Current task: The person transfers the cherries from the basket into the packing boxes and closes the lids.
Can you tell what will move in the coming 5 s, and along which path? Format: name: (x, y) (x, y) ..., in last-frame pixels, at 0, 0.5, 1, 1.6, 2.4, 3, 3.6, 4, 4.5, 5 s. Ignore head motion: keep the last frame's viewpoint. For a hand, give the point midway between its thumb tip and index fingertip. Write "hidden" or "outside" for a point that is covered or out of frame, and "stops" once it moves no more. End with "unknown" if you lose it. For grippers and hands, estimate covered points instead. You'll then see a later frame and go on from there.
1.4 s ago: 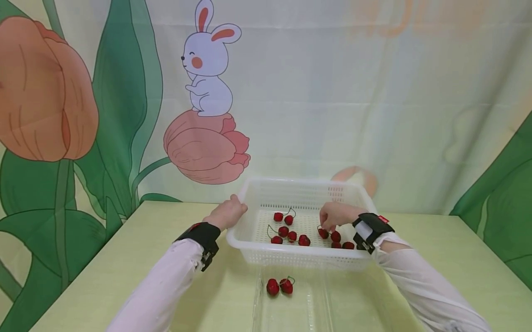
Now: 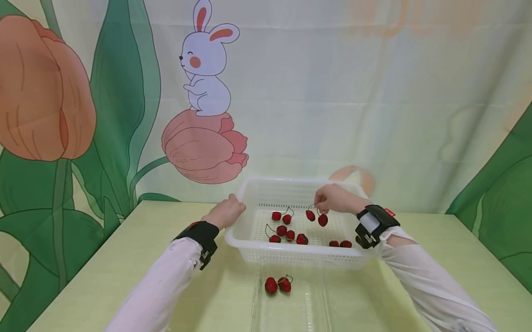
pair of red cherries on joined stems: (317, 216) (311, 213) (305, 212) (298, 217) (292, 221) (291, 230) (292, 239) (292, 246) (292, 259) (298, 268)
right hand: (305, 203) (301, 200) (297, 200) (290, 203) (284, 207) (283, 216) (283, 223) (285, 228) (286, 238) (290, 248)

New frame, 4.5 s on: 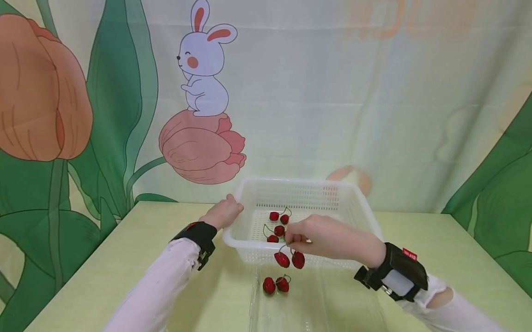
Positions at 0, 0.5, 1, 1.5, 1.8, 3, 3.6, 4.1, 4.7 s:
pair of red cherries on joined stems: (290, 258) (296, 268) (298, 274) (300, 280) (302, 282) (302, 291) stops
right hand: (284, 238) (288, 248) (289, 255) (291, 260) (292, 262) (295, 273) (295, 273) (296, 268) (298, 255)

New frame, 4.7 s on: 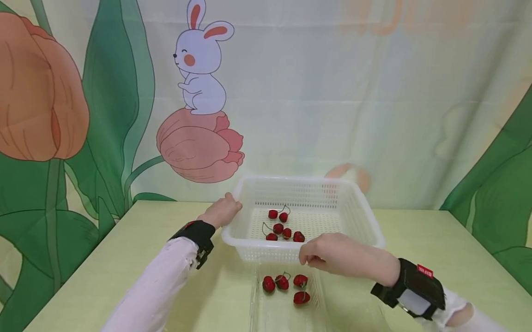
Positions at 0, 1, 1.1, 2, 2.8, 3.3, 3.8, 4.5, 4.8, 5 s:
right hand: (297, 254) (306, 207) (306, 205) (312, 198) (312, 211) (312, 220) (316, 228) (322, 233) (317, 233) (312, 233)

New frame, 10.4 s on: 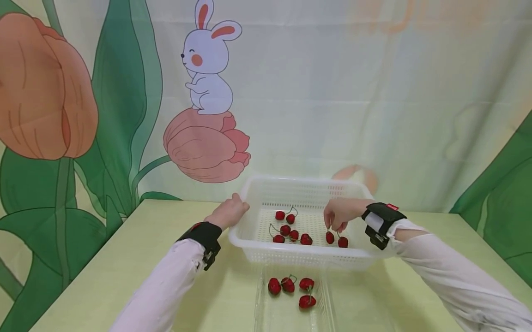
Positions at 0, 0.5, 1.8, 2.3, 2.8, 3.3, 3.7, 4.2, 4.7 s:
pair of red cherries on joined stems: (337, 239) (338, 234) (325, 217) (315, 221) (301, 236) (292, 249) (288, 265) (285, 279) (286, 290)
right hand: (319, 222) (321, 216) (311, 201) (302, 204) (290, 216) (282, 229) (277, 242) (275, 254) (275, 265)

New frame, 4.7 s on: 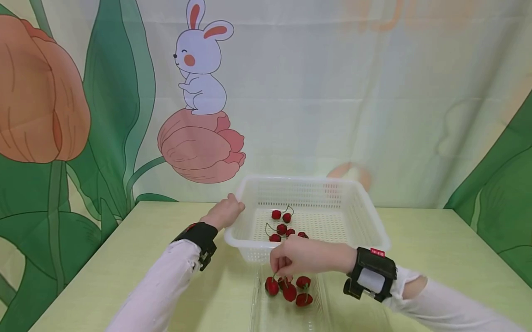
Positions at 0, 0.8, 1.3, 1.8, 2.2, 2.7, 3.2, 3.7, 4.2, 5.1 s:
right hand: (271, 264) (269, 269) (267, 269) (263, 269) (262, 267) (267, 254) (299, 202) (327, 186) (351, 194) (349, 202)

